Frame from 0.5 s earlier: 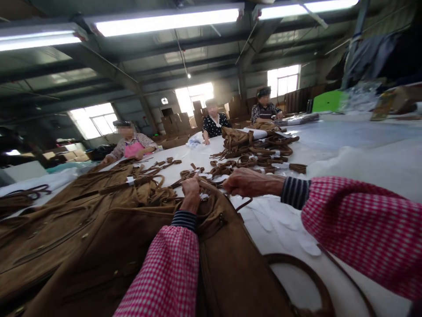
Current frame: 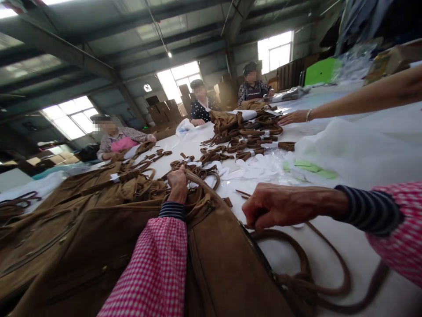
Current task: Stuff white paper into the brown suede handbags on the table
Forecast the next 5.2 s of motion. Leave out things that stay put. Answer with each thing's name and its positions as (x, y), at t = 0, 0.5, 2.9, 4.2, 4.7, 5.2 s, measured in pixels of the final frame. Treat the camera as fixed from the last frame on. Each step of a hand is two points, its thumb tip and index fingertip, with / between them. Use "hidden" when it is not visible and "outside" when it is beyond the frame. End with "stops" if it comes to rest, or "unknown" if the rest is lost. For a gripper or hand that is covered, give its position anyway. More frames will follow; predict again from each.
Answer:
brown suede handbag: (178, 260) (171, 272) outside outside outside hidden
brown suede handbag: (53, 229) (53, 229) (36, 243) outside outside (201, 269)
coiled brown strap with white wrap: (115, 179) (115, 179) hidden outside hidden (167, 257)
right hand: (260, 227)/(259, 233) (279, 238)/(271, 236) outside outside unknown

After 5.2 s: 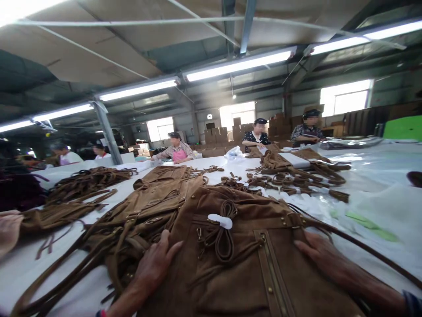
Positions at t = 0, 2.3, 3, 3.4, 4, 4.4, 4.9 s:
brown suede handbag: (241, 255) (246, 283) (254, 263) (265, 248) (257, 252) (253, 251) (250, 244)
left hand: (177, 241)/(170, 235) (225, 219)/(227, 211) (235, 202)/(230, 210) (285, 198)/(272, 194) (269, 199)/(271, 189) (261, 191)/(256, 182) (264, 195)/(256, 195)

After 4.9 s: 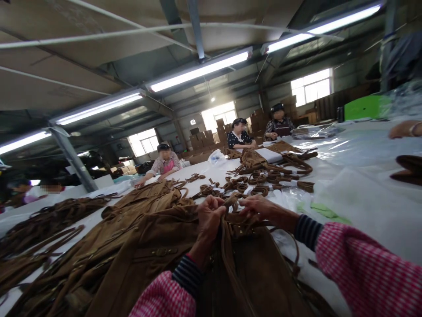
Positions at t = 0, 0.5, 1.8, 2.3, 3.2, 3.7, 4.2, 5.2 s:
brown suede handbag: (211, 273) (217, 259) (220, 288) (214, 261) (219, 271) (218, 291) (214, 296) (201, 308)
right hand: (238, 204)/(241, 211) (230, 200)/(228, 194) unknown

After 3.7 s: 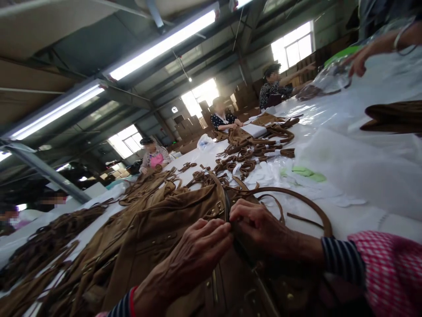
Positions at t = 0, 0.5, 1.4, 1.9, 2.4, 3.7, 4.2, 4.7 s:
brown suede handbag: (211, 260) (210, 264) (202, 275) (203, 279) (202, 288) hidden hidden (191, 245)
small green packet: hidden hidden hidden hidden hidden hidden (295, 169) (284, 165)
left hand: (228, 246)/(235, 244) (252, 280)/(231, 259) (215, 255)/(209, 260) (217, 254)/(213, 257) (216, 247)/(215, 250) unknown
right hand: (239, 224)/(235, 229) (240, 234)/(247, 241) (223, 222)/(224, 222) (223, 223)/(220, 224) (229, 241)/(232, 243) (277, 173)/(279, 179) (301, 166)/(300, 172) (286, 166)/(288, 169)

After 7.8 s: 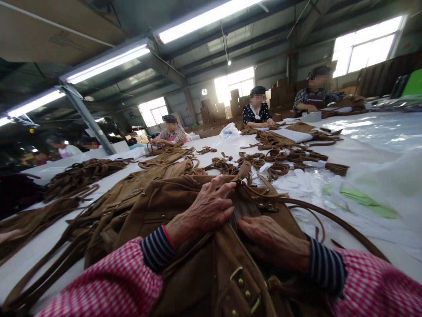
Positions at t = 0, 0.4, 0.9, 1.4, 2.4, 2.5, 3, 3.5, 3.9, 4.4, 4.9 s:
brown suede handbag: (204, 255) (207, 254) (222, 221) (220, 202) (229, 213) (224, 216) (209, 237) (217, 215) (212, 218) (206, 236) (211, 221)
left hand: (233, 210)/(228, 212) (227, 212)/(231, 214) (234, 198)/(243, 198) (242, 206)/(242, 209) (242, 200)/(240, 201) (243, 201)/(240, 202) (240, 204)/(240, 207) (239, 204)/(237, 210) stops
right hand: (245, 245)/(243, 240) (247, 226)/(241, 228) (246, 201)/(245, 202) (244, 210)/(243, 204) outside outside outside (410, 261)/(389, 258) (401, 252)/(394, 255) (406, 256)/(397, 251) (421, 265)/(390, 235)

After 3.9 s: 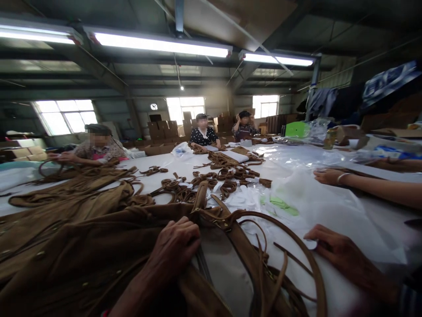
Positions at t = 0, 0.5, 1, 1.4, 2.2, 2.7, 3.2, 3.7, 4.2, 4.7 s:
brown suede handbag: (162, 269) (151, 305) (161, 274) (168, 260) (170, 266) (170, 272) (177, 279) (173, 277) (167, 294) (168, 287)
right hand: (309, 243)/(307, 247) (312, 245)/(308, 243) (319, 249)/(302, 232) (297, 213)/(292, 212) (274, 233)/(277, 241) (286, 252)/(284, 258) (338, 282)/(318, 267) (279, 242)/(286, 248) (285, 243)/(300, 253) (253, 217)/(255, 222)

